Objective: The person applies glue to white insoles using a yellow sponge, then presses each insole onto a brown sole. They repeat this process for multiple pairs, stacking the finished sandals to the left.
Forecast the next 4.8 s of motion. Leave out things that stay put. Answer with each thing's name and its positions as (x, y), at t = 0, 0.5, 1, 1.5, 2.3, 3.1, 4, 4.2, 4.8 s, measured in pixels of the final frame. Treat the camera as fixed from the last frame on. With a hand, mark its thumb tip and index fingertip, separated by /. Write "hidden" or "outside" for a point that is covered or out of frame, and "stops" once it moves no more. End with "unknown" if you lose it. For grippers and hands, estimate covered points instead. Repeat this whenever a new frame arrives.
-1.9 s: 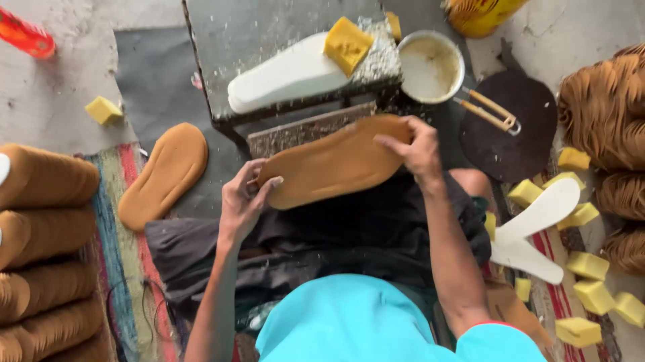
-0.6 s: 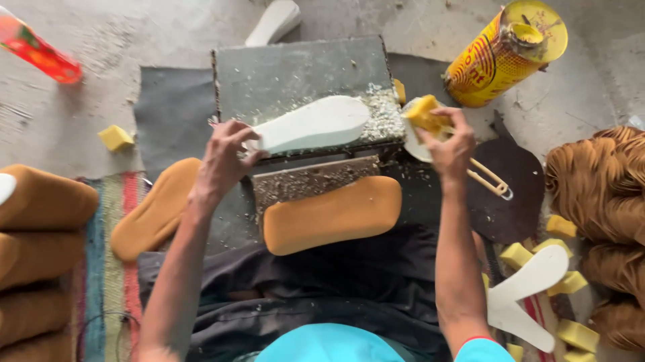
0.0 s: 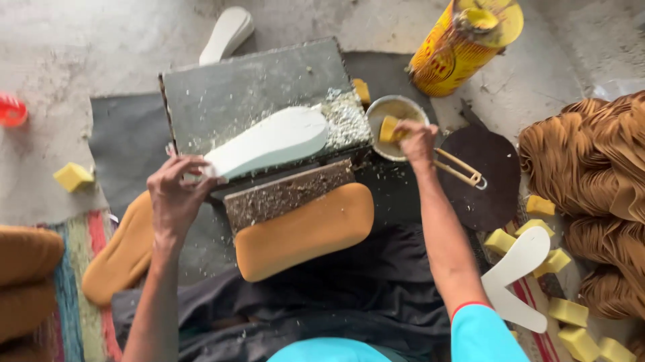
yellow glue sponge: (392, 130) (409, 125) (259, 137) (275, 131) (330, 112) (225, 129) (307, 146) (306, 144) (334, 178)
left hand: (223, 179)/(214, 162) (223, 179)/(220, 169) (227, 180)/(227, 168) (223, 181)/(227, 171) (222, 182)/(230, 167) (311, 111)/(338, 65) (211, 171)/(197, 144) (221, 177)/(202, 147) (225, 150)/(230, 148)
right hand: (402, 134)/(402, 129) (413, 137)/(410, 118) (296, 141)/(269, 134) (312, 138)/(281, 132) (332, 129)/(327, 106) (253, 162)/(258, 143) (310, 151)/(318, 127) (308, 154)/(316, 129) (339, 172)/(351, 152)

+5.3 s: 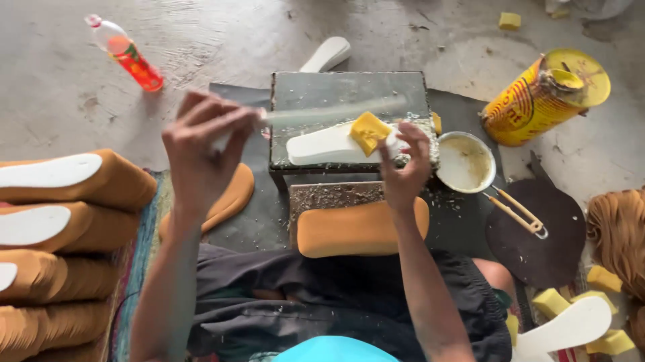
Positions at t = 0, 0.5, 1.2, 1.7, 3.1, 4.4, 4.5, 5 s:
white insole: (333, 112) (350, 218) (355, 220) (358, 217) (362, 225) (363, 235) stops
left hand: (251, 116)/(256, 109) (262, 216)/(264, 204) (304, 226)/(289, 204) (305, 224)/(292, 207) (318, 255)/(314, 219) (170, 233)/(163, 239) (167, 233)/(163, 237) (223, 244)/(231, 226)
right hand: (367, 145)/(384, 121) (416, 202)/(427, 185) (406, 210)/(420, 200) (405, 208)/(420, 202) (390, 254)/(367, 220) (465, 255)/(461, 249) (462, 255)/(459, 250) (374, 261)/(400, 245)

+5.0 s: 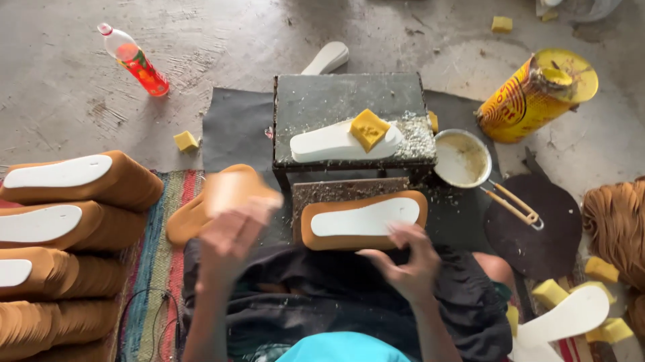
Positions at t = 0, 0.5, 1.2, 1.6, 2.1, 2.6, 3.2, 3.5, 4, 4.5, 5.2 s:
yellow glue sponge: (369, 130) (369, 130) (369, 130) (369, 130) (374, 121) (446, 156) (343, 117) (350, 114) (348, 123) (370, 137) (396, 125)
brown sole: (240, 193) (319, 270) (358, 214) stops
white insole: (338, 141) (338, 141) (338, 141) (338, 141) (338, 141) (338, 141) (338, 141) (338, 141) (338, 141) (338, 141) (331, 126)
left hand: (240, 223)/(248, 204) (255, 263)/(256, 250) (305, 220)/(300, 209) (303, 219)/(297, 209) (302, 157)/(304, 141) (301, 154)/(305, 140) (296, 151)/(307, 142) (301, 156)/(308, 150) (368, 109)/(380, 98) (320, 139)/(332, 119) (279, 130)/(282, 122)
right hand: (379, 243)/(403, 227) (369, 283)/(366, 273) (405, 205)/(411, 198) (406, 204)/(417, 195) (381, 137)/(390, 117) (458, 170)/(449, 155) (352, 138)/(348, 119) (362, 134)/(358, 115) (348, 140)/(355, 120) (347, 164)/(354, 137) (397, 136)/(414, 120)

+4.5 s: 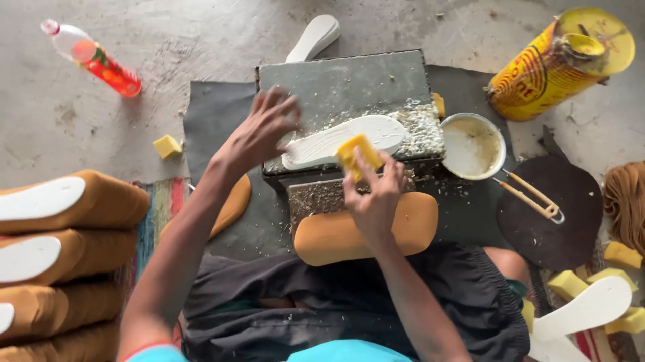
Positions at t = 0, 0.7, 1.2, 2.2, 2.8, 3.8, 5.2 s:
yellow glue sponge: (358, 157) (388, 134) (381, 141) stops
white insole: (341, 140) (310, 152) (310, 203) (354, 237) (355, 232) (355, 228) (371, 243)
left hand: (302, 152)/(313, 130) (249, 161)/(250, 153) (224, 247)/(220, 236) (300, 251)/(283, 227) (297, 244)/(284, 226) (300, 239)/(287, 225) (338, 297)/(373, 242)
right hand: (335, 183)/(340, 154) (390, 144)/(408, 125) (371, 182)/(386, 153) (415, 223)/(425, 224) (403, 223)/(416, 222) (368, 253)/(375, 226) (369, 246)/(387, 200)

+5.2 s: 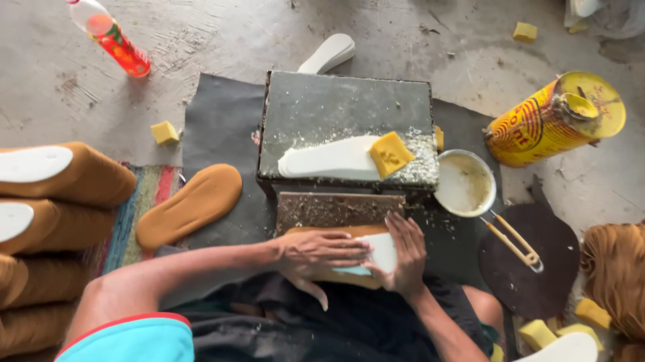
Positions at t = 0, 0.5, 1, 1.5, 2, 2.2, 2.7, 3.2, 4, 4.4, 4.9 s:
brown sole: (348, 259) (348, 259) (348, 259) (348, 259) (348, 259) (348, 259) (348, 259) (348, 259) (352, 262) (357, 258) (360, 254)
left hand: (321, 307)/(366, 258) (327, 305)/(367, 260) (320, 331)/(371, 278) (328, 314)/(373, 267) (325, 320)/(371, 269) (317, 325)/(372, 274) (323, 295)/(375, 257) (345, 290)/(360, 250) (297, 269)/(292, 250) (300, 272)/(292, 245) (296, 263)/(291, 241)
right hand: (361, 262)/(387, 219) (366, 260)/(388, 220) (367, 281)/(390, 237) (374, 262)/(391, 227) (372, 270)/(391, 231) (368, 275)/(391, 235) (376, 253)/(393, 219) (381, 267)/(398, 235) (426, 259)/(405, 256) (423, 253)/(408, 251) (414, 255)/(404, 253)

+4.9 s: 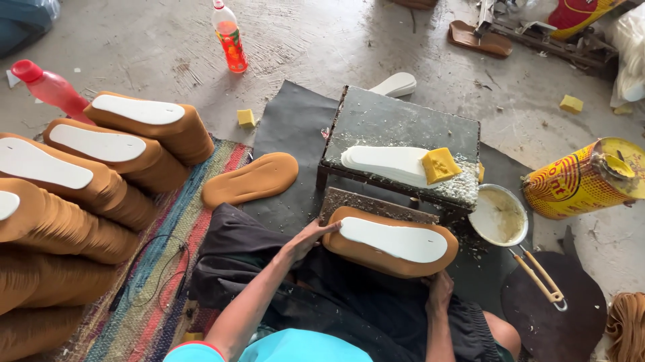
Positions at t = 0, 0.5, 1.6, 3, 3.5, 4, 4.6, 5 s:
brown sole: (391, 241) (388, 243) (389, 244) (403, 236) (349, 240) (251, 210) (49, 64) (52, 77)
white insole: (393, 238) (391, 240) (391, 241) (405, 233) (349, 238) (250, 207) (42, 60) (47, 74)
stack of brown soles: (389, 244) (387, 246) (387, 246) (399, 242) (347, 248) (248, 220) (55, 80) (56, 92)
left hand: (338, 225)/(331, 218) (338, 227)/(334, 222) (334, 224)/(341, 227) (332, 208)/(342, 211) (264, 210)/(284, 218) (150, 175)/(188, 175) outside outside
right hand: (438, 263)/(428, 261) (435, 262)/(425, 264) (429, 261)/(423, 262) (456, 262)/(450, 263) (445, 264)/(423, 263) (340, 227)/(319, 218) (147, 90)/(144, 91) (123, 92)/(139, 96)

